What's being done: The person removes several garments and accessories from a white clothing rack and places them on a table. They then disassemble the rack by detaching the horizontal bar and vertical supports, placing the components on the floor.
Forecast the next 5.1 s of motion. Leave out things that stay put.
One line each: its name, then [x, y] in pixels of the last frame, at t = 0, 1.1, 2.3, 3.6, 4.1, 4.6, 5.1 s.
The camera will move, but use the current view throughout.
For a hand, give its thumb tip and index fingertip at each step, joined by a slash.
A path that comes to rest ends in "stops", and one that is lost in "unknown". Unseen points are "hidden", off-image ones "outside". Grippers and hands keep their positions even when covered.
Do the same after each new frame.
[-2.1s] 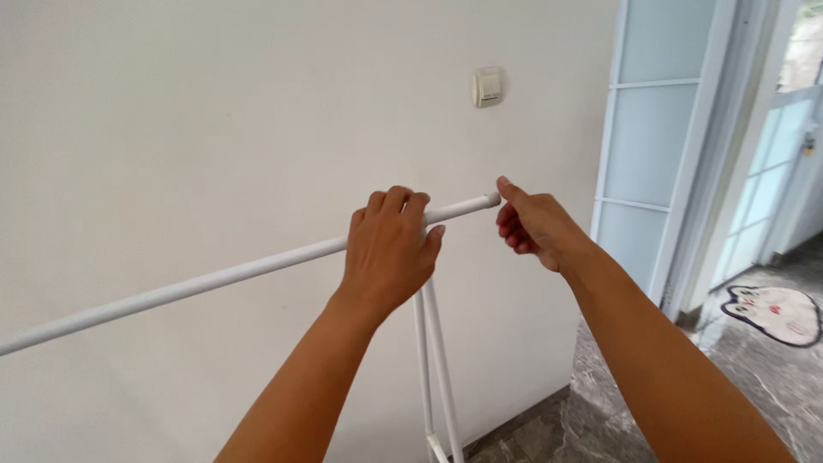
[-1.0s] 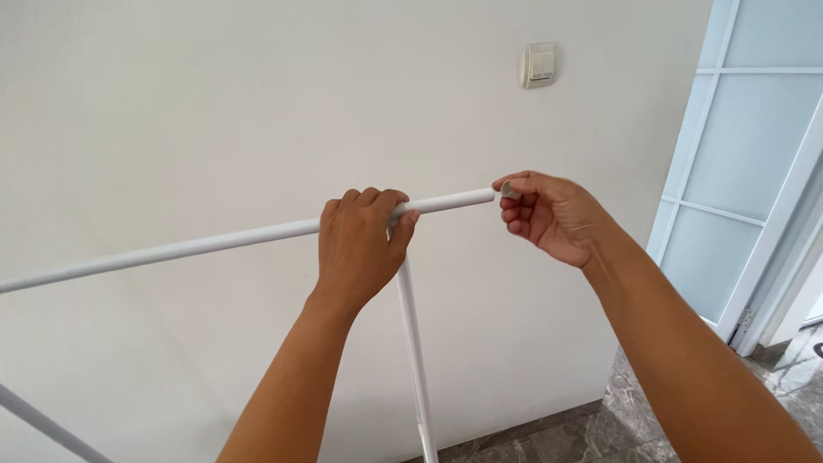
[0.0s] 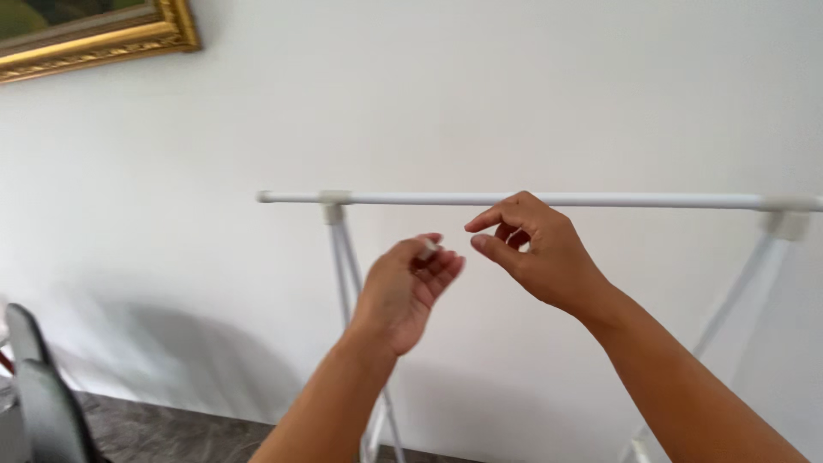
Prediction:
small grey plastic end cap: [428, 248] hidden hidden hidden hidden outside outside
small grey plastic end cap: [264, 197] [313, 191] [311, 190] [441, 400] outside hidden outside
left hand: [424, 242]/[437, 240] [316, 174]/[326, 194] [317, 171]/[317, 199] [462, 370]/[470, 406] outside outside outside
right hand: [473, 241]/[470, 233] [411, 196]/[406, 191] [409, 199]/[404, 193] [458, 408]/[457, 385] outside unknown

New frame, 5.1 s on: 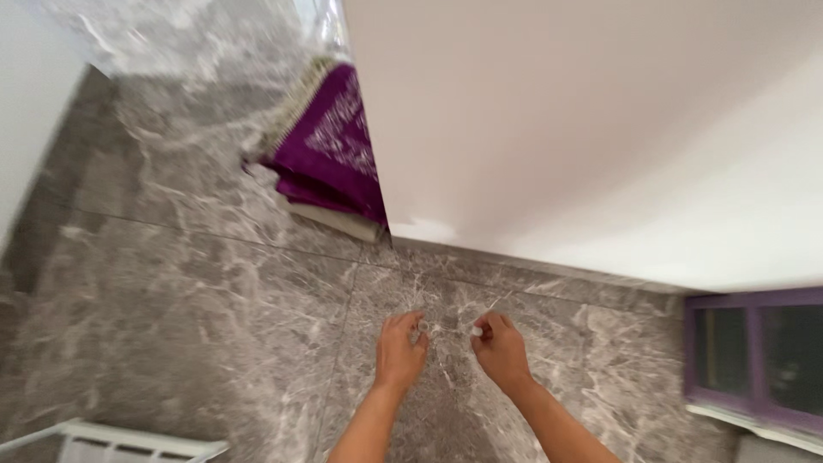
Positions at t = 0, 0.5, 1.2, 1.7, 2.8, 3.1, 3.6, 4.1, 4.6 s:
small grey plastic end cap: [422, 328] [424, 299] [425, 293] [425, 289] outside hidden hidden hidden hidden
small grey plastic end cap: [477, 332] [439, 300] [437, 293] [433, 289] outside hidden hidden hidden hidden
left hand: [424, 335]/[421, 314] [423, 304]/[422, 288] [424, 288]/[420, 287] [421, 288]/[421, 286] outside outside outside outside outside
right hand: [475, 337]/[480, 327] [439, 305]/[440, 293] [437, 298]/[437, 290] [436, 297]/[433, 287] outside outside outside outside outside

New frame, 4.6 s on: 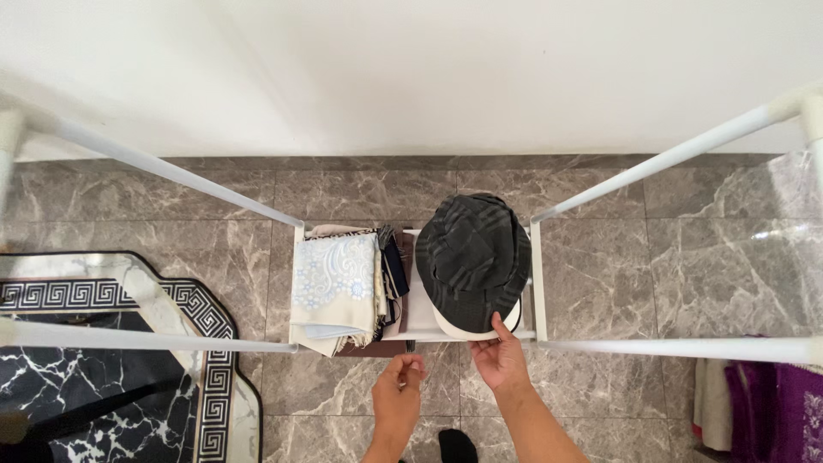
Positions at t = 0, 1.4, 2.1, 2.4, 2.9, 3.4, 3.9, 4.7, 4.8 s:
dark cap stacked on a white cap: [473, 265] outside hidden hidden hidden hidden hidden hidden hidden
stack of folded patterned scarves: [345, 287] [345, 287] [345, 287] [345, 287] [345, 287] [345, 287] [367, 282] [370, 332] [368, 352]
left hand: [415, 365]/[421, 364] outside outside outside [207, 446]/[227, 432] [319, 350]/[312, 333] [346, 338]/[340, 330] [302, 334]/[348, 339] [319, 359]/[347, 350]
right hand: [496, 313]/[491, 312] outside outside outside [301, 395]/[300, 386] [394, 315]/[408, 312] [383, 305]/[396, 305] [407, 334]/[414, 322] [411, 365]/[421, 347]

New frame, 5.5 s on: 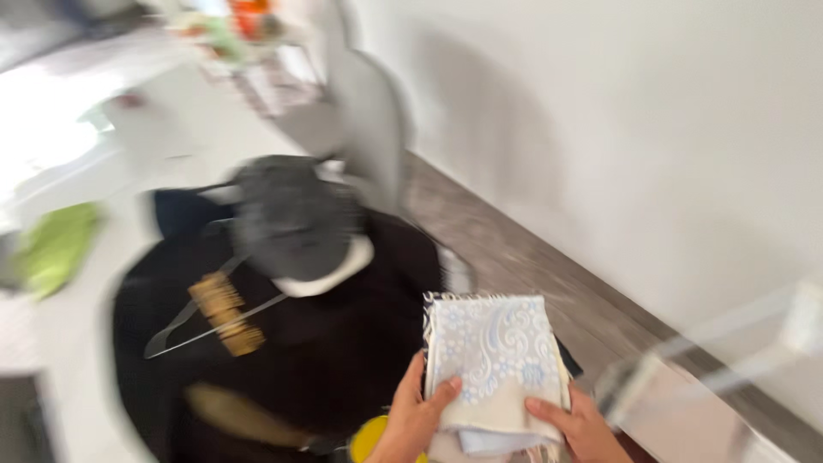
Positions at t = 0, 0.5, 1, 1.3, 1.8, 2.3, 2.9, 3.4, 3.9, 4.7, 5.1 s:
stack of folded patterned scarves: [495, 370] [202, 296] [192, 297] [228, 373] stops
folded pale pink cloths: [682, 418] [682, 418] [682, 418] [682, 418] [682, 418] [682, 418] [696, 423] outside [459, 409] [236, 293] [217, 300]
left hand: [456, 381]/[442, 351] [183, 317]/[170, 303] [249, 320]/[244, 307] [410, 331]/[416, 317] [587, 410]/[596, 402] [648, 450]/[648, 442] outside [594, 440]/outside [406, 431]/[403, 389] [189, 357]/[144, 334] [399, 381]/[410, 366]
right hand: [533, 403]/[529, 372] [261, 293]/[274, 270] [317, 294]/[309, 287] [427, 324]/[414, 313] [615, 419]/[602, 405] outside [696, 455]/[698, 456] outside [511, 428]/[503, 396] [321, 321]/[323, 310] [431, 372]/[414, 355]

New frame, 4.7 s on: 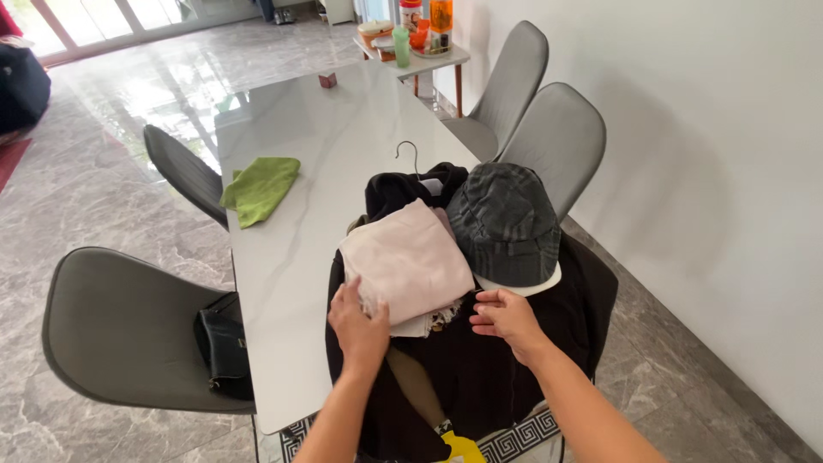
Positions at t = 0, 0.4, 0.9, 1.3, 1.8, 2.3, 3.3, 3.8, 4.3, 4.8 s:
folded pale pink cloths: [406, 264] [405, 291] stops
left hand: [381, 301]/[357, 275] [577, 368]/[585, 359] outside outside outside outside outside outside outside outside
right hand: [479, 305]/[476, 297] [608, 369]/[589, 352] outside outside outside outside outside outside outside outside

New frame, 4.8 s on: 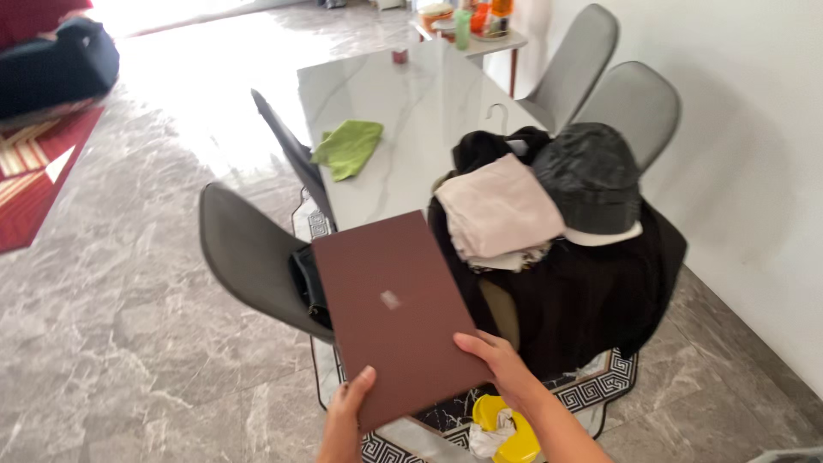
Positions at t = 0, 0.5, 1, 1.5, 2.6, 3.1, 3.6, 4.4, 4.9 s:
brown box: [399, 315] [357, 284] [395, 268] stops
left hand: [365, 370]/[365, 380] [341, 327]/[358, 335] [376, 298]/[334, 297] [690, 389]/[684, 386] outside outside outside outside outside/[606, 460]
right hand: [463, 336]/[448, 337] [427, 302]/[418, 315] [491, 303]/[488, 313] [717, 416]/[690, 401] outside outside outside outside outside

